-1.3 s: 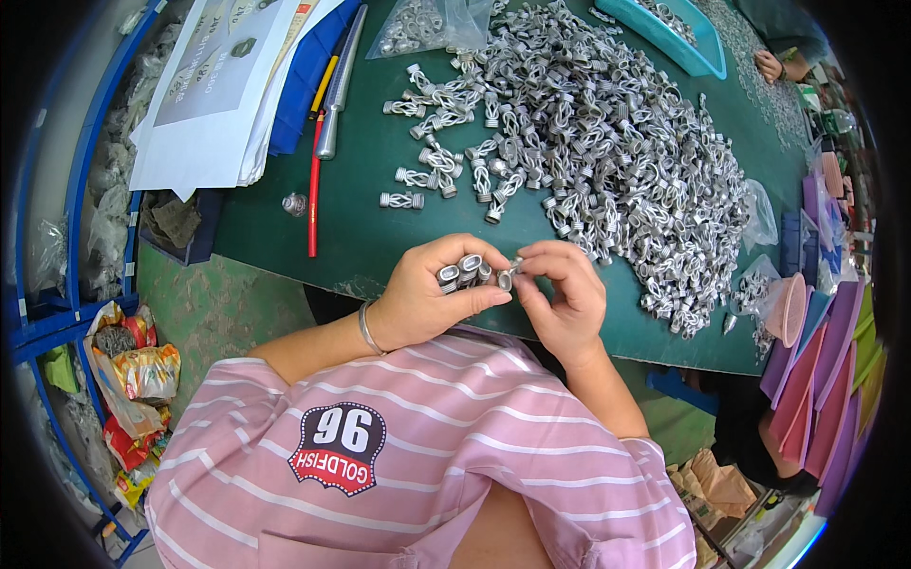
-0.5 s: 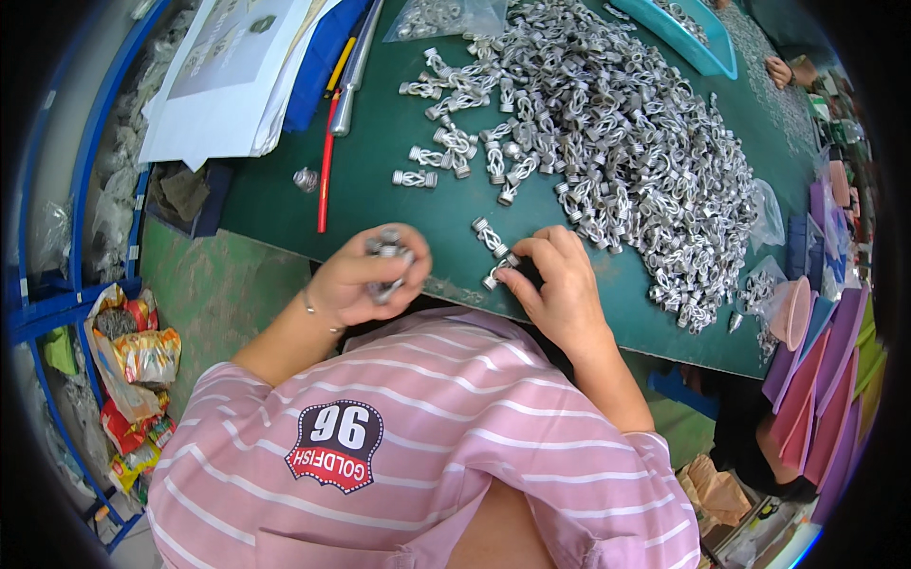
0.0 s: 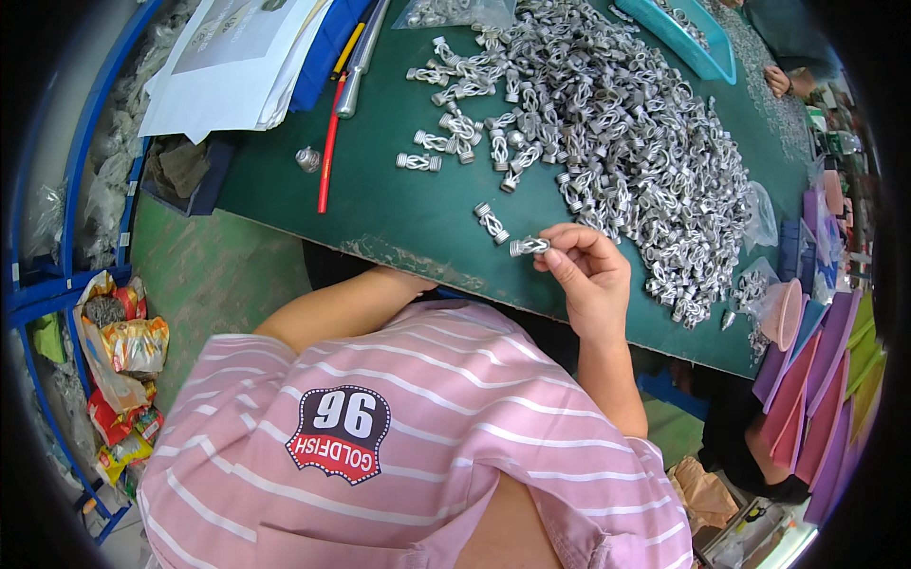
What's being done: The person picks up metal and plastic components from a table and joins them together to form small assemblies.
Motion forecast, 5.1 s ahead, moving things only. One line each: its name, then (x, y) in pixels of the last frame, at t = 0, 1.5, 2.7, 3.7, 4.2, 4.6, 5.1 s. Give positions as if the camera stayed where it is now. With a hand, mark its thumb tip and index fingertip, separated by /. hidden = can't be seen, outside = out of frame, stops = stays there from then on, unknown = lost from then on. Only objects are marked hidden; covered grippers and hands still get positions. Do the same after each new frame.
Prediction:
silver twisted metal part: (491, 223) (475, 243) hidden hidden hidden hidden hidden
bunch of silver metal parts: hidden hidden (420, 194) (431, 191) (477, 227) (475, 238) (473, 244)
left hand: (484, 247)/(491, 249) (473, 216)/(492, 210) (427, 207)/(429, 183) (443, 193)/(455, 182) (511, 240)/(515, 235) (502, 248)/(516, 228) (510, 264)/(517, 239)
right hand: (549, 254)/(556, 238) (518, 251)/(521, 235) (472, 203)/(460, 190) (569, 246)/(575, 233) (548, 248)/(557, 235) (543, 268)/(538, 243) (534, 263)/(546, 243)

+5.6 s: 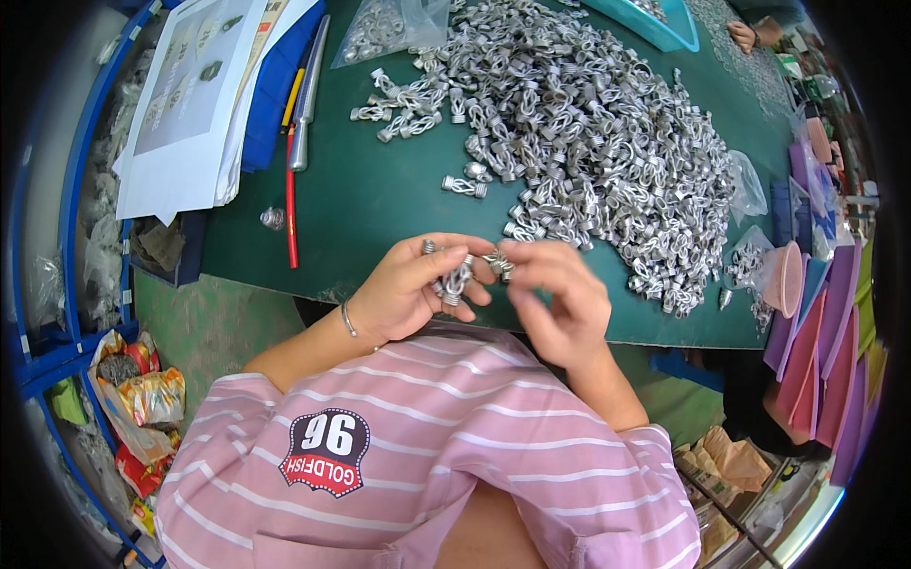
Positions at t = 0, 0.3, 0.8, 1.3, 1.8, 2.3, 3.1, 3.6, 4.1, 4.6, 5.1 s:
bunch of silver metal parts: (447, 275) (426, 253) (447, 265) (440, 263) (436, 253) (407, 265) (456, 269) (449, 280) (445, 270) (441, 277) (421, 251)
silver twisted metal part: hidden hidden hidden hidden hidden hidden (501, 273) (504, 279) (479, 281) hidden hidden
left hand: (467, 257)/(485, 248) (465, 257)/(461, 254) (487, 282)/(486, 255) (479, 262)/(490, 254) (463, 247)/(470, 237) (448, 272)/(446, 274) (490, 284)/(495, 262) (491, 296)/(494, 269) (481, 270)/(495, 258) (475, 271)/(482, 266) (453, 245)/(459, 240)
right hand: (522, 283)/(523, 272) (540, 255)/(544, 237) (513, 280)/(521, 268) (509, 299)/(542, 274) (476, 303)/(485, 276) (757, 272)/(763, 268) (529, 291)/(534, 276) (518, 291)/(522, 275) (510, 298)/(530, 274) (565, 265)/(571, 254) (687, 247)/(689, 234)

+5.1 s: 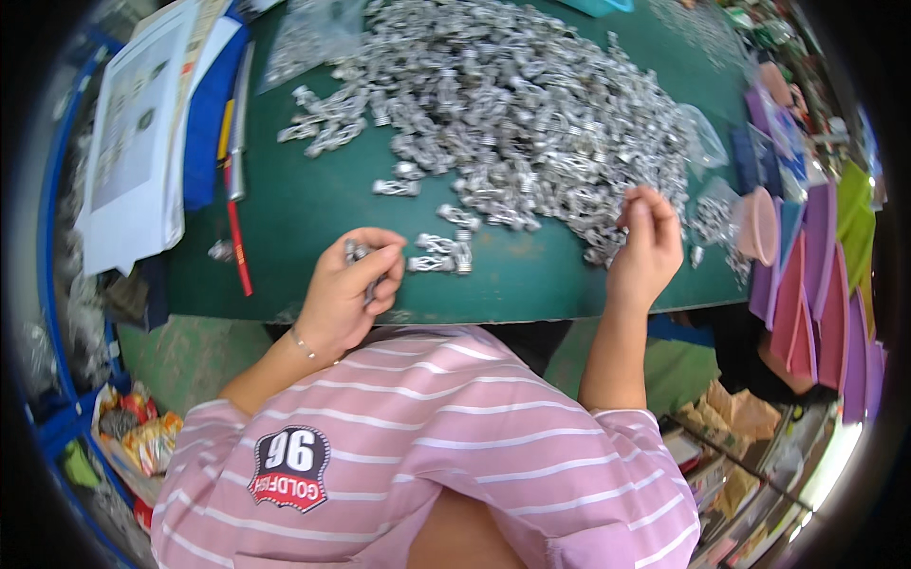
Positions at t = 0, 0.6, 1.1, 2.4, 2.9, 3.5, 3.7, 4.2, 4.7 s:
bunch of silver metal parts: (360, 262) (375, 263) (376, 281) (395, 279) (388, 275) (382, 269) (386, 273) (380, 277) (333, 337)
left hand: (390, 249)/(396, 243) (415, 267)/(413, 243) (421, 291)/(419, 263) (436, 292)/(433, 270) (423, 270)/(434, 259) (415, 269)/(417, 261) (425, 281)/(420, 266) (420, 288)/(419, 264) (348, 348)/(366, 336)
right hand: (641, 206)/(640, 193) (458, 255)/(455, 243) (457, 274)/(449, 262) (461, 282)/(459, 271) (456, 293)/(477, 263) (453, 273)/(455, 258) (451, 282)/(454, 257) (458, 288)/(477, 266) (484, 233)/(483, 218)

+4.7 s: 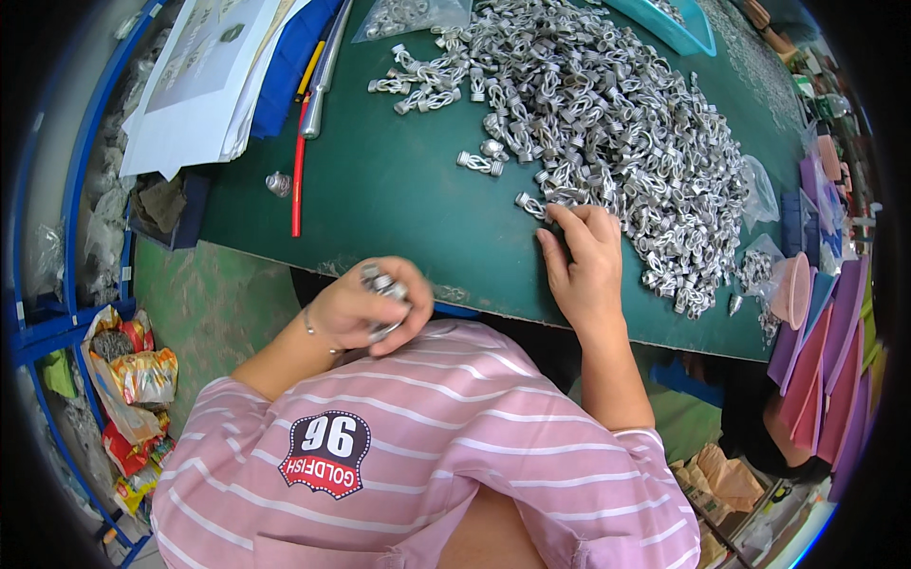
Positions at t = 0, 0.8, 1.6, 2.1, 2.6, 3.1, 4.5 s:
silver twisted metal part: (534, 208) (535, 214) (523, 255) (443, 260) (418, 223) (407, 225) (434, 255)
silver twisted metal part: (480, 164) (480, 164) (480, 164) (480, 164) (485, 198) (457, 217) hidden
left hand: (397, 311)/(418, 303) (472, 261)/(469, 251) (499, 257)/(507, 242) (454, 227)/(477, 232) (449, 222)/(449, 212) (437, 220)/(449, 204) (461, 258)/(474, 234)
right hand: (554, 231)/(559, 215) (551, 230)/(555, 220) (537, 265)/(564, 245) (508, 222)/(496, 209) (503, 202)/(495, 197) (484, 194)/(483, 185) (488, 295)/(495, 283)

